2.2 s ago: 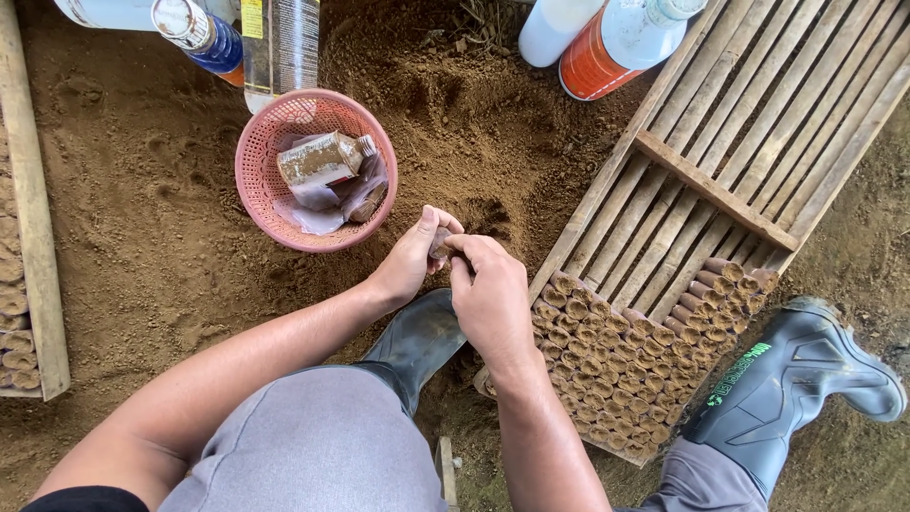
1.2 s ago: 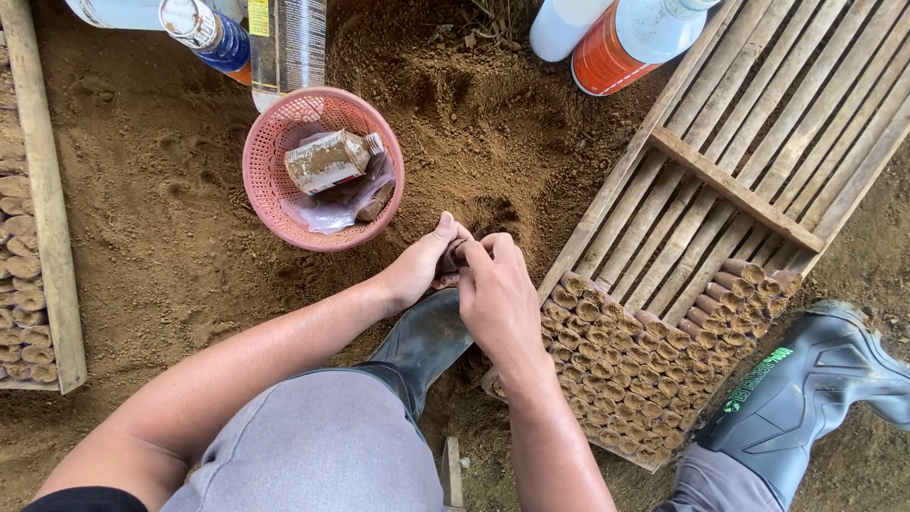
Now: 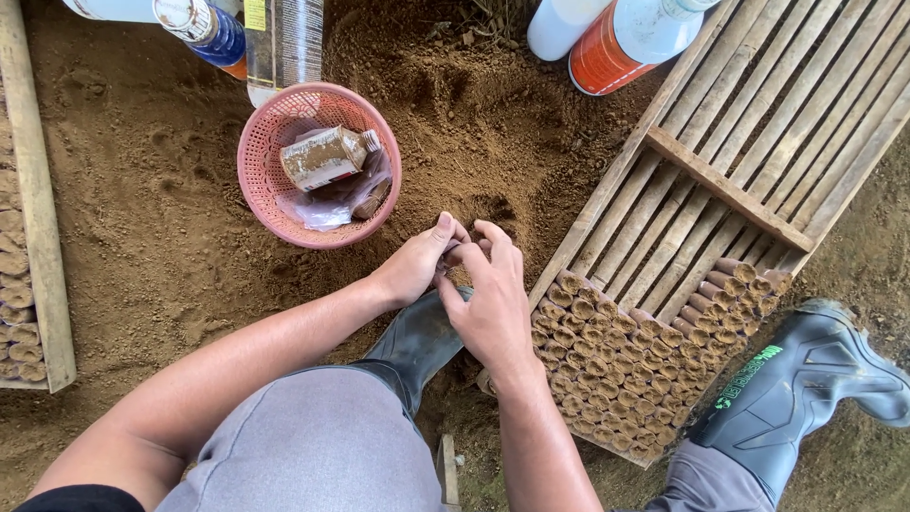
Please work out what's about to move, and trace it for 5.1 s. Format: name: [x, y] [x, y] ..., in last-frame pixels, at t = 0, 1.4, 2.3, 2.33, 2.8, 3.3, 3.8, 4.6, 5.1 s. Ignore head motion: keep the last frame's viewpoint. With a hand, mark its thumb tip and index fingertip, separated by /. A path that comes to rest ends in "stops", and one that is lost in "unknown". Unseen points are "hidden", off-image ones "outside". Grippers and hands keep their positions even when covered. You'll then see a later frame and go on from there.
small soil-filled plastic bag: [449, 256] [449, 254] [448, 253] [446, 252] [436, 237] [445, 244] [446, 251] [455, 255] [456, 259]
left hand: [449, 211]/[474, 256] [443, 207]/[471, 249] [441, 210]/[466, 244] [445, 215]/[464, 241] [443, 244]/[457, 231] [442, 211]/[469, 228] [437, 210]/[471, 241] [441, 213]/[478, 249] [444, 220]/[480, 253]
right hand: [438, 282]/[451, 268] [470, 260]/[472, 259] [465, 248]/[463, 255] [473, 245]/[467, 247] [446, 265]/[449, 252] [479, 246]/[467, 237] [469, 255]/[458, 250] [456, 273]/[471, 268] [453, 264]/[465, 256]

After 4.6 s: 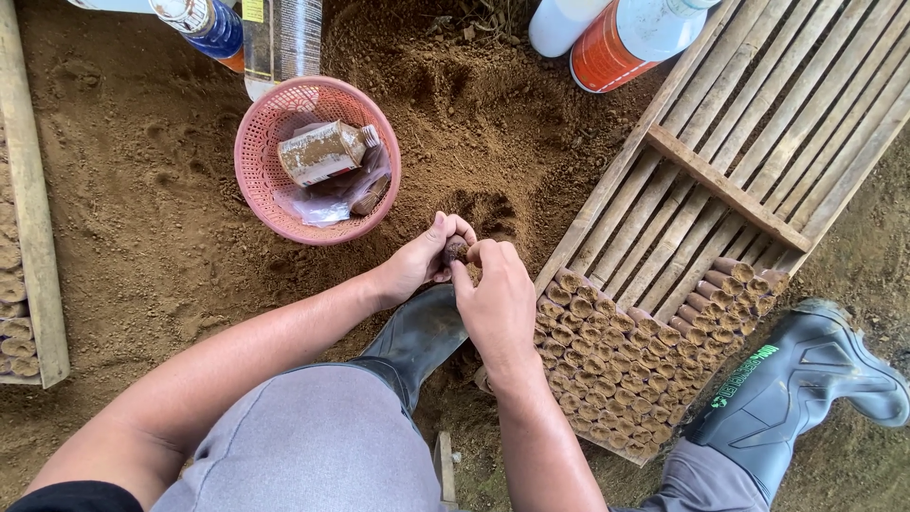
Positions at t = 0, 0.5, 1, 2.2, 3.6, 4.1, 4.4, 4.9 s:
small soil-filled plastic bag: [455, 250] [456, 255] [455, 253] [461, 268] [453, 237] [453, 249] [455, 254] [453, 262]
left hand: [441, 208]/[478, 245] [445, 215]/[480, 249] [441, 213]/[475, 249] [478, 294]/[493, 253] [467, 264]/[472, 223] [467, 269]/[477, 237] [476, 264]/[476, 247] [480, 280]/[484, 258]
right hand: [456, 268]/[471, 263] [453, 260]/[465, 252] [464, 263]/[473, 248] [463, 265]/[482, 260] [473, 256]/[463, 247] [477, 258]/[455, 244] [472, 251]/[478, 240] [458, 259]/[462, 250]

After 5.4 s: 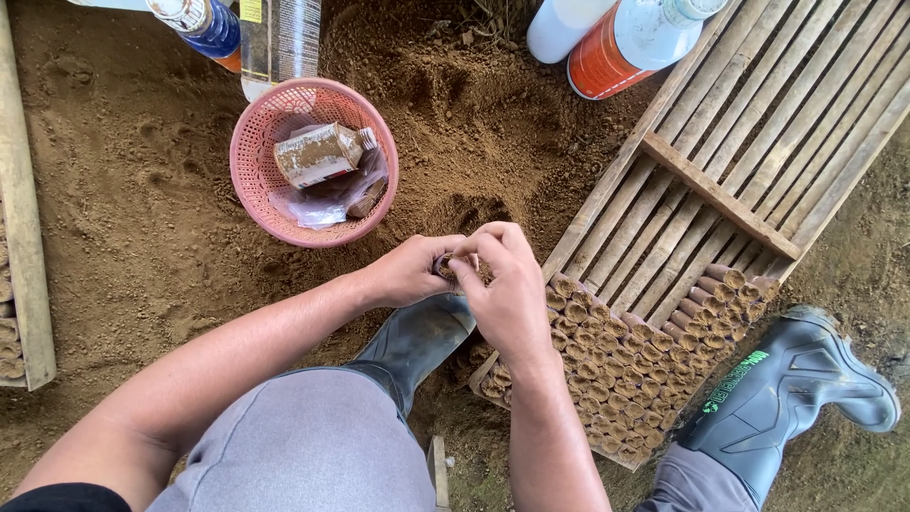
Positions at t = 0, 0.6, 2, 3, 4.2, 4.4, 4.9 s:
small soil-filled plastic bag: [448, 266] [450, 276] [457, 272] [444, 236] [451, 255] [456, 258] [456, 264]
left hand: [471, 277]/[474, 268] [474, 298]/[480, 278] [465, 294]/[487, 269] [445, 246]/[470, 212] [458, 270]/[484, 247] [464, 273]/[489, 250] [466, 282]/[492, 256]
right hand: [456, 259]/[459, 259] [452, 267]/[472, 223] [446, 276]/[465, 240] [469, 269]/[462, 260] [467, 245]/[476, 225] [445, 257]/[463, 220] [447, 258]/[474, 220]

